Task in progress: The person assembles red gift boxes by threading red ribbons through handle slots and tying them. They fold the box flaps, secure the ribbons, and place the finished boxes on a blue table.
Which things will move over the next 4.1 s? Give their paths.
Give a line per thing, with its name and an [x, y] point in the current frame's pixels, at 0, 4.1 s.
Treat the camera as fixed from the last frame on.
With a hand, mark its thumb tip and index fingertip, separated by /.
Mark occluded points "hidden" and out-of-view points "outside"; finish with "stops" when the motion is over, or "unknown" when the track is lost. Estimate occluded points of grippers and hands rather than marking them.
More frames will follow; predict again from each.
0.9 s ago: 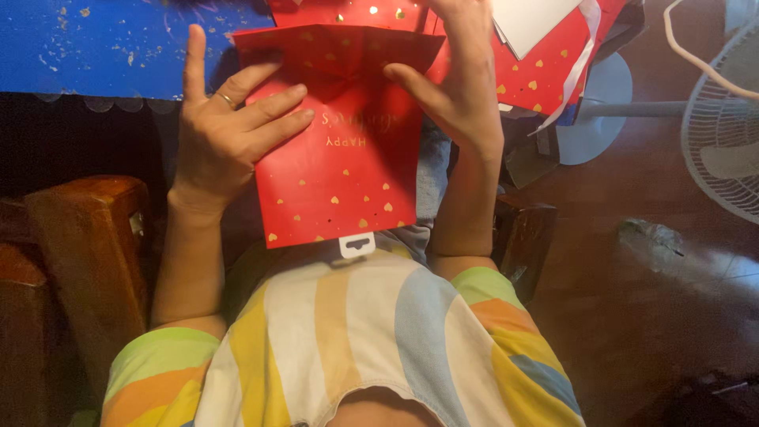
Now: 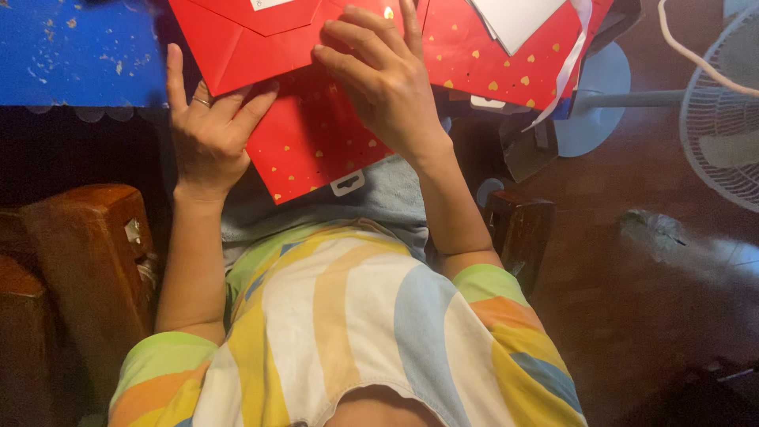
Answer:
red gift bag with gold hearts: [302, 89] [293, 69]
right hand: [341, 69]/[321, 51] [303, 42]/outside

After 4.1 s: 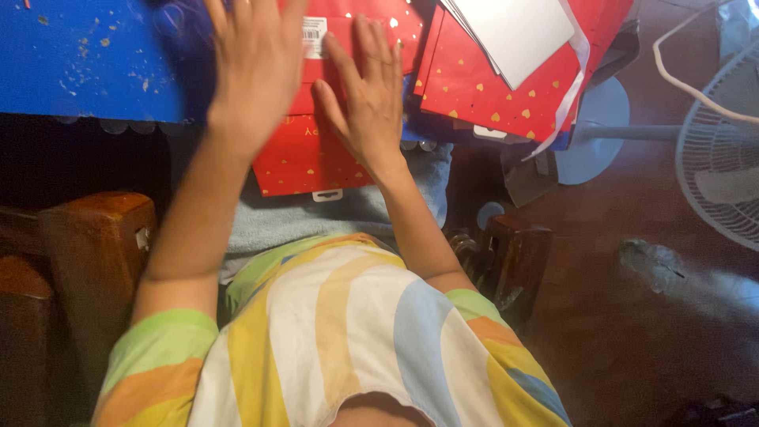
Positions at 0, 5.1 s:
red gift bag with gold hearts: [306, 101] [303, 78]
right hand: [317, 77]/[328, 26] [557, 97]/[564, 62]

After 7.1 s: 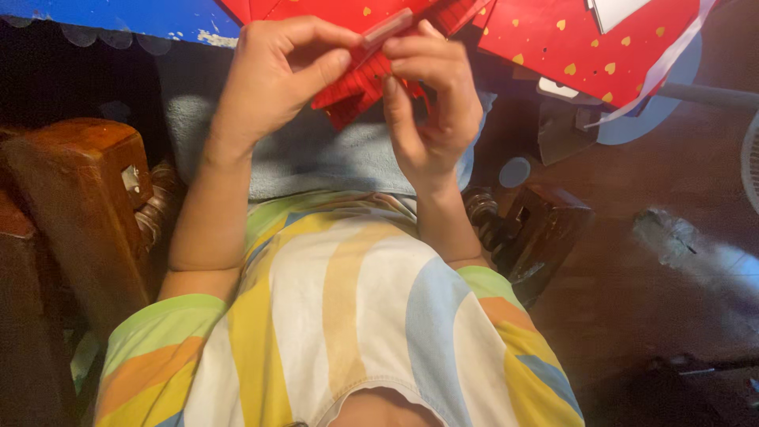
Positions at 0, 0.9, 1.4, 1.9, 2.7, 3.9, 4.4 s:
red gift bag with gold hearts: [338, 30] [347, 37] [352, 36] [342, 42] [356, 47] [332, 50] [334, 49]
red ribbon: [412, 89] [369, 67] [351, 58] [332, 42] [344, 57] [269, 60] [265, 70]
left hand: [344, 57]/[352, 40] [346, 68]/[353, 47] [335, 39]/[335, 35] [289, 9]/[313, 1] [337, 44]/[351, 31] [139, 28]/[151, 35] [128, 14]/[150, 44]
right hand: [386, 74]/[398, 66] [366, 76]/[375, 66] [367, 78]/[374, 67] [366, 86]/[371, 64] [397, 100]/[384, 65] [386, 87]/[381, 76] [388, 86]/[400, 47]

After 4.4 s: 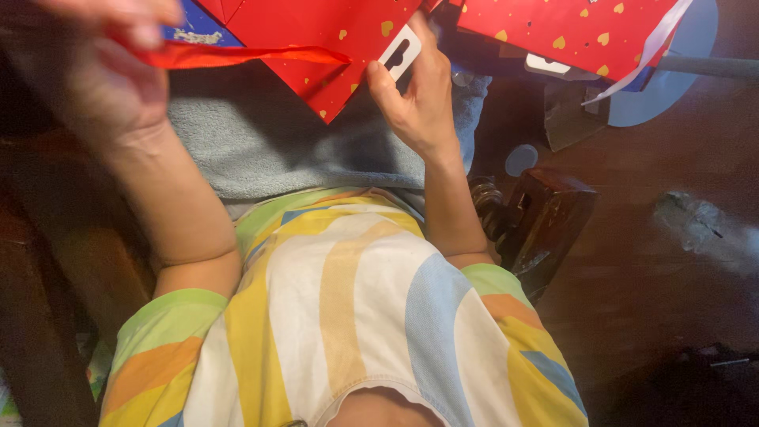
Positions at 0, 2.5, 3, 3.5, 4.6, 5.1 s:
red gift bag with gold hearts: [318, 30] [319, 28] [319, 32] [324, 35] [324, 12] outside
red ribbon: [243, 55] [295, 42] [443, 15] [430, 22] [492, 41] outside
right hand: [375, 65]/[386, 21] [427, 22]/[423, 11] [502, 40]/[494, 26] [534, 56]/[527, 41] [633, 88]/[622, 67] [347, 59]/[346, 43]

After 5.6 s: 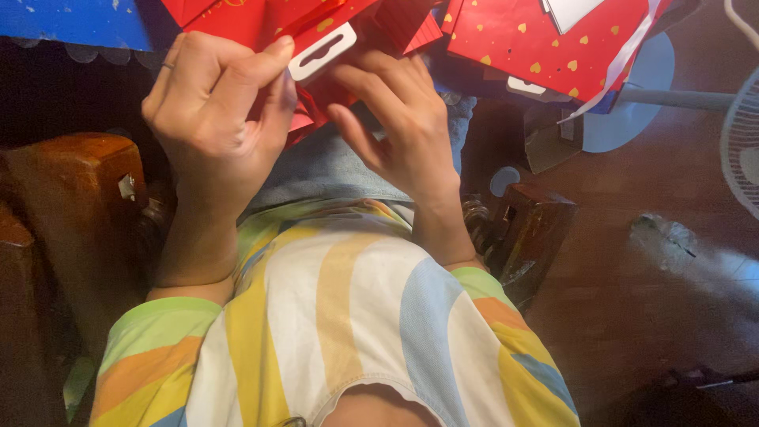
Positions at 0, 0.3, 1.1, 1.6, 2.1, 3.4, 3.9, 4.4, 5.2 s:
red gift bag with gold hearts: [302, 30] [289, 53] [231, 63] [322, 34] [233, 37] [236, 35] [262, 28] [262, 30] [243, 53]
red ribbon: [314, 17] [280, 16] [274, 86] hidden hidden hidden hidden hidden hidden
left hand: [270, 77]/[281, 54] [224, 105]/[230, 65] [231, 168]/[222, 87] [274, 78]/[260, 48] [372, 33]/[328, 8] [363, 27]/[344, 21] [402, 19]/[378, 5] [384, 21]/outside [357, 85]/outside
right hand: [340, 108]/[349, 82] [393, 114]/[373, 96] [347, 111]/[360, 105] [397, 64]/[403, 53] [346, 87]/[358, 61] [400, 2]/outside unknown

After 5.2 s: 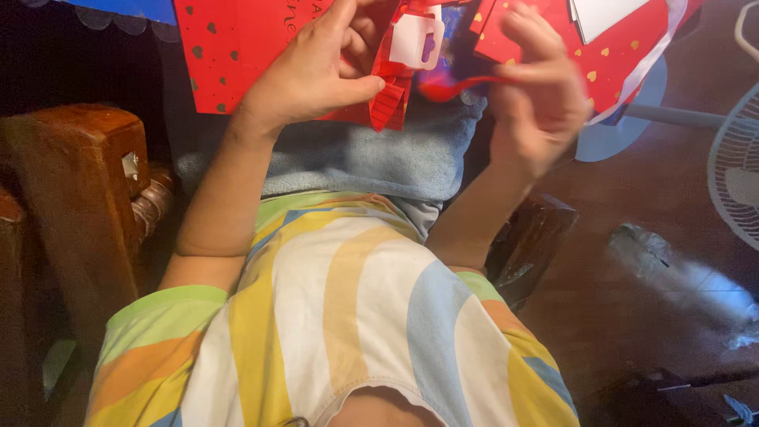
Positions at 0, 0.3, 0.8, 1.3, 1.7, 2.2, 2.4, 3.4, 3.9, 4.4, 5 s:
red gift bag with gold hearts: [267, 42] [267, 41] [269, 42] [270, 46] [266, 50] [270, 45] [269, 45] [303, 65] [296, 57] [298, 60] [304, 54]
red ribbon: [448, 85] [526, 101] [402, 99] [415, 108] [382, 64] [375, 70] [371, 71] [363, 56] [340, 41] [315, 41] [292, 62]
left hand: [378, 84]/outside [373, 78]/outside [371, 61]/outside [386, 54]/[380, 9] [372, 46]/[363, 17] [361, 68]/[377, 43] [361, 88]/[359, 62] [337, 38]/[327, 31] outside outside [195, 4]/outside
right hand: [514, 81]/[532, 65] [671, 176]/[685, 161] [409, 31]/[416, 29] [414, 50]/[419, 48] [394, 74]/[397, 71] [393, 77]/[399, 72] [386, 79]/[395, 71] [389, 80]/[402, 73] [396, 77]/[404, 72] [395, 79]/[403, 74] [401, 70]/[413, 41]

